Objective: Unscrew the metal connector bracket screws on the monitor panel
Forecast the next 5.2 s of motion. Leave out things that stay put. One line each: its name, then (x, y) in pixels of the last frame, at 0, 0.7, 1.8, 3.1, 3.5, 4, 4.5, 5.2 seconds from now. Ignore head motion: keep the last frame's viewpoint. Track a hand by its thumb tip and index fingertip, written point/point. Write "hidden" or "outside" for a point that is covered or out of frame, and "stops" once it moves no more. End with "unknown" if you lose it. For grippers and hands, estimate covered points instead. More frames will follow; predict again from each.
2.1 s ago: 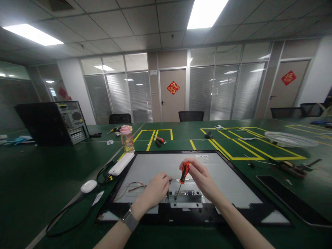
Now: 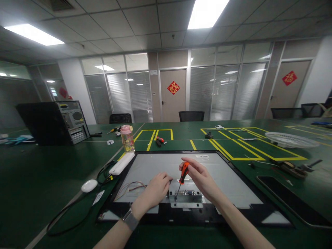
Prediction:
right hand: (188, 165)/(182, 160) (188, 166)/(181, 158) (187, 169)/(187, 169) (188, 167)/(183, 164) (188, 166)/(180, 158) (188, 165)/(181, 156) (189, 165)/(182, 157) (190, 164)/(183, 159)

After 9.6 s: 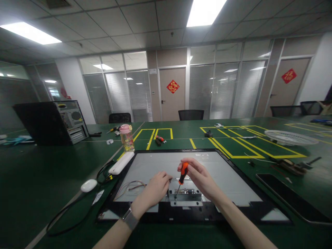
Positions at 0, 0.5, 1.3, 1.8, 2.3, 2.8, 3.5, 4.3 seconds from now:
orange and black screwdriver: (182, 177) (182, 177) (183, 177) (199, 169) (194, 173) (195, 174) (196, 174) (197, 177)
right hand: (188, 165)/(182, 162) (188, 166)/(182, 163) (186, 167)/(182, 160) (196, 159)/(197, 152) (190, 162)/(190, 157) (194, 161)/(190, 161) (196, 161)/(192, 161) (197, 166)/(194, 167)

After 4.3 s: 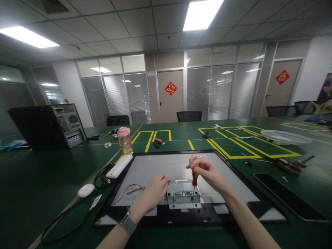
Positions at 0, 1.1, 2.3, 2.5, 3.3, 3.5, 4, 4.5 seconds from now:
right hand: (194, 168)/(191, 169) (194, 167)/(189, 166) (197, 167)/(192, 167) (197, 163)/(189, 160) stops

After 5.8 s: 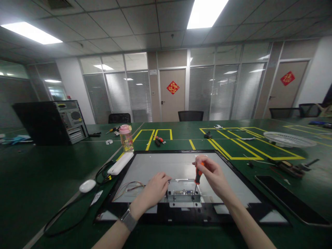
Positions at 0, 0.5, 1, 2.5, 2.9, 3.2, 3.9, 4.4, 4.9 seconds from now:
right hand: (198, 164)/(197, 167) (198, 165)/(193, 163) (201, 162)/(194, 161) (198, 163)/(193, 164) (199, 163)/(190, 159) stops

